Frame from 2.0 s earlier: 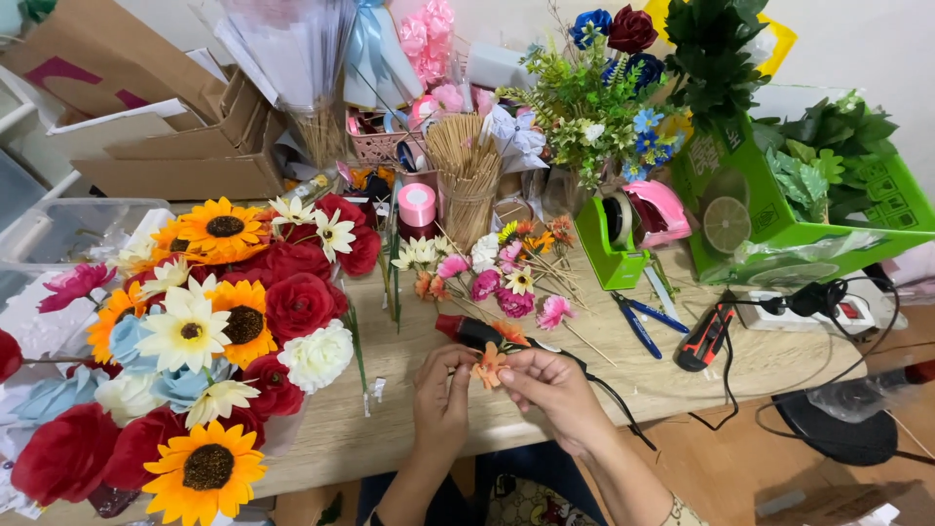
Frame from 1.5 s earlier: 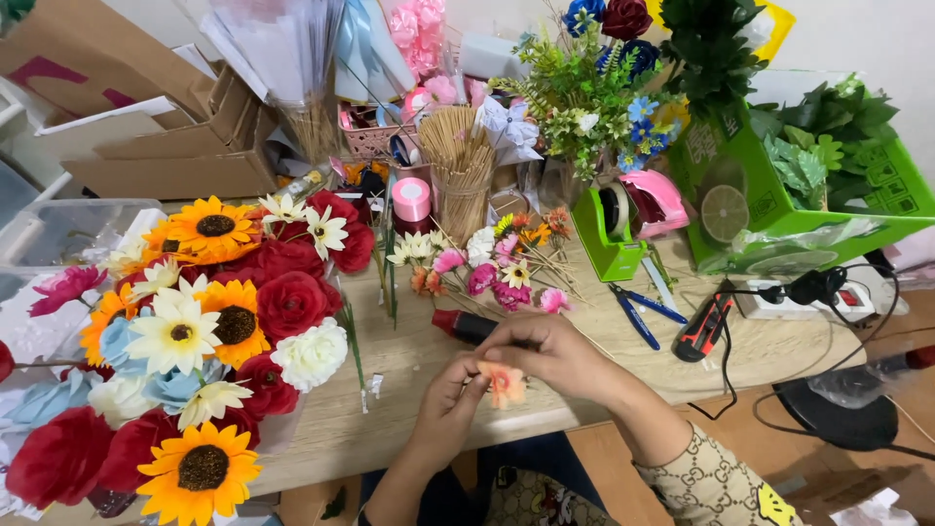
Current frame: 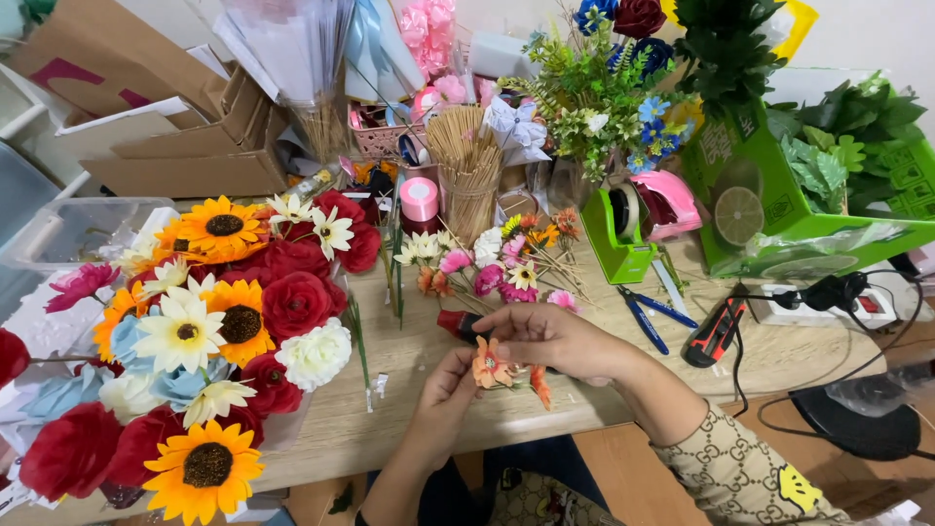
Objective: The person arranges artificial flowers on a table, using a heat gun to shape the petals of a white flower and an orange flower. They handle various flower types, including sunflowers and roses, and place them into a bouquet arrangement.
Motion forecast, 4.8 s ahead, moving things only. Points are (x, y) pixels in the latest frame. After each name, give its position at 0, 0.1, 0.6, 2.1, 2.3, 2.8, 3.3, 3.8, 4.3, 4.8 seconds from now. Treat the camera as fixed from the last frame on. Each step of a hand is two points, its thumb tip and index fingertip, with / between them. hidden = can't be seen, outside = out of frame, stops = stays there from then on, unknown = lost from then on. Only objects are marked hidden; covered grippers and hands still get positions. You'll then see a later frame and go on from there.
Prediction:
orange artificial flower sprig: (500, 368) (502, 368) (485, 356) (485, 364) (484, 356) (473, 359) (490, 351) (495, 352) (505, 353) (513, 356)
left hand: (479, 369)/(488, 359) (482, 372)/(490, 357) (482, 360)/(489, 349) (490, 373)/(481, 360) (487, 367)/(477, 363) (493, 366)/(479, 353) (496, 369)/(492, 363) (494, 366)/(490, 359) (500, 367)/(494, 362) (506, 372)/(502, 364)
right hand: (493, 351)/(473, 334) (494, 353)/(475, 330) (500, 376)/(479, 304) (495, 363)/(476, 332) (501, 368)/(485, 322) (487, 382)/(492, 352) (502, 359)/(500, 350) (502, 373)/(509, 339) (498, 381)/(512, 342) (517, 375)/(520, 352)

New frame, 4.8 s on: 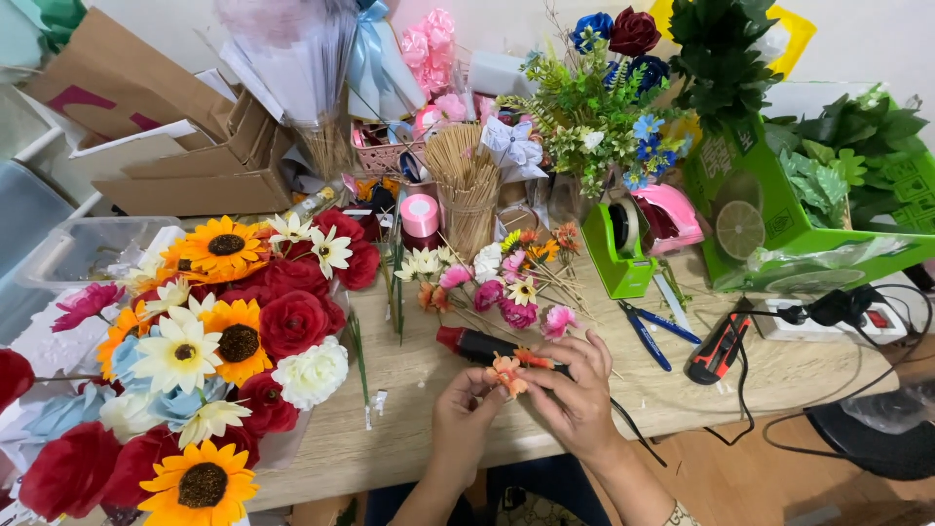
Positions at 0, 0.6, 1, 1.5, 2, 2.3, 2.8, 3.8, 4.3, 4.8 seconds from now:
orange artificial flower sprig: (511, 373) (508, 376) (506, 376) (505, 372) (488, 372) (486, 363) (488, 360) (488, 354) stops
black heat gun with red nozzle: (492, 348) (492, 348) (492, 348) (492, 348) (492, 348) (492, 348) (492, 348) (492, 348) (492, 348) (522, 365)
left hand: (505, 388)/(501, 381) (506, 394)/(501, 389) (509, 392)/(503, 387) (502, 394)/(503, 389) (493, 390)/(487, 384) (484, 380)/(482, 378) (494, 384)/(487, 375) (494, 379)/(489, 366) (497, 377)/(485, 367) (489, 371)/(477, 365)
right hand: (515, 392)/(518, 369) (506, 403)/(510, 370) (505, 397)/(503, 370) (493, 404)/(490, 377) (493, 411)/(497, 363) (501, 382)/(495, 362) (492, 391)/(494, 379) (499, 373)/(497, 358) (516, 353)/(499, 352) (529, 395)/(537, 343)

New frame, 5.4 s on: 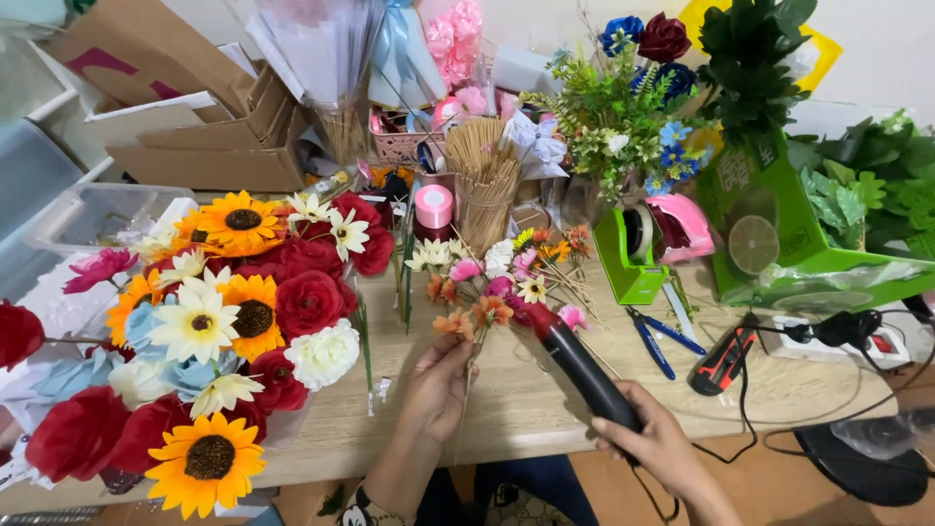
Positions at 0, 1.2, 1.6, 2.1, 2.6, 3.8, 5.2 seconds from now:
orange artificial flower sprig: (473, 324) (514, 287) (527, 285) (543, 280) (553, 280) (553, 280) (538, 292)
black heat gun with red nozzle: (584, 374) (570, 395) (591, 390) (614, 381) (612, 380) (622, 380) (611, 398)
left hand: (468, 347)/(458, 339) (506, 310)/(501, 298) (518, 311)/(512, 301) (529, 305)/(525, 291) (541, 307)/(535, 289) (537, 306)/(535, 290) (526, 311)/(524, 296)
right hand: (595, 426)/(596, 395) (612, 472)/(588, 398) (628, 468)/(603, 394) (643, 456)/(622, 385) (639, 450)/(621, 385) (640, 452)/(628, 384) (630, 477)/(626, 397)

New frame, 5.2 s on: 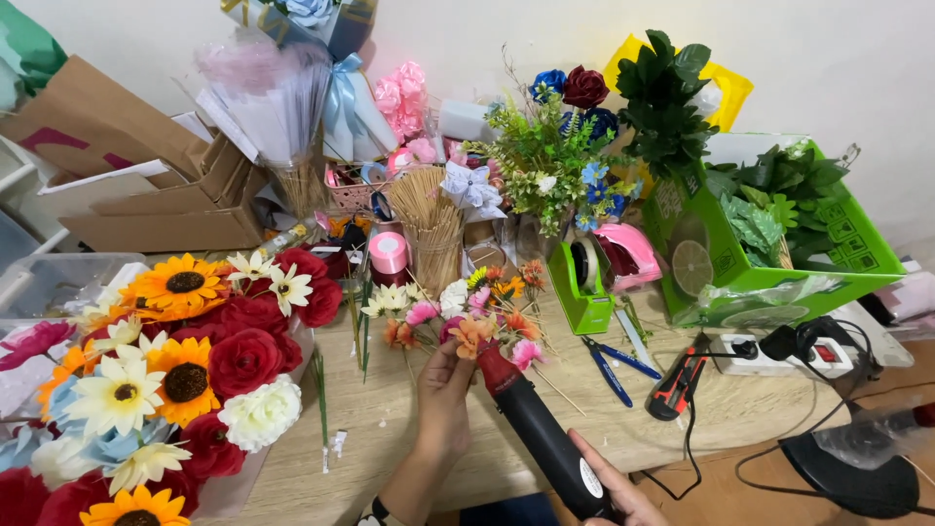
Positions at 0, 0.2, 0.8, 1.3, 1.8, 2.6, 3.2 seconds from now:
orange artificial flower sprig: (482, 333) (478, 333) (412, 379) (390, 381) (410, 403) (433, 377) (437, 381)
black heat gun with red nozzle: (545, 437) (537, 438) (492, 430) (429, 410) (411, 395) stops
left hand: (470, 353)/(469, 338) (466, 355)/(464, 344) (393, 393)/(394, 375) (390, 408)/(381, 394) (409, 418)/(405, 408) (423, 406)/(419, 390) (420, 404)/(422, 394)
right hand: (577, 519)/(573, 433) (578, 521)/(567, 434) (529, 469)/(516, 422) (465, 421)/(476, 361) (412, 419)/(410, 403) (435, 412)/(439, 414) (440, 412)/(440, 409)

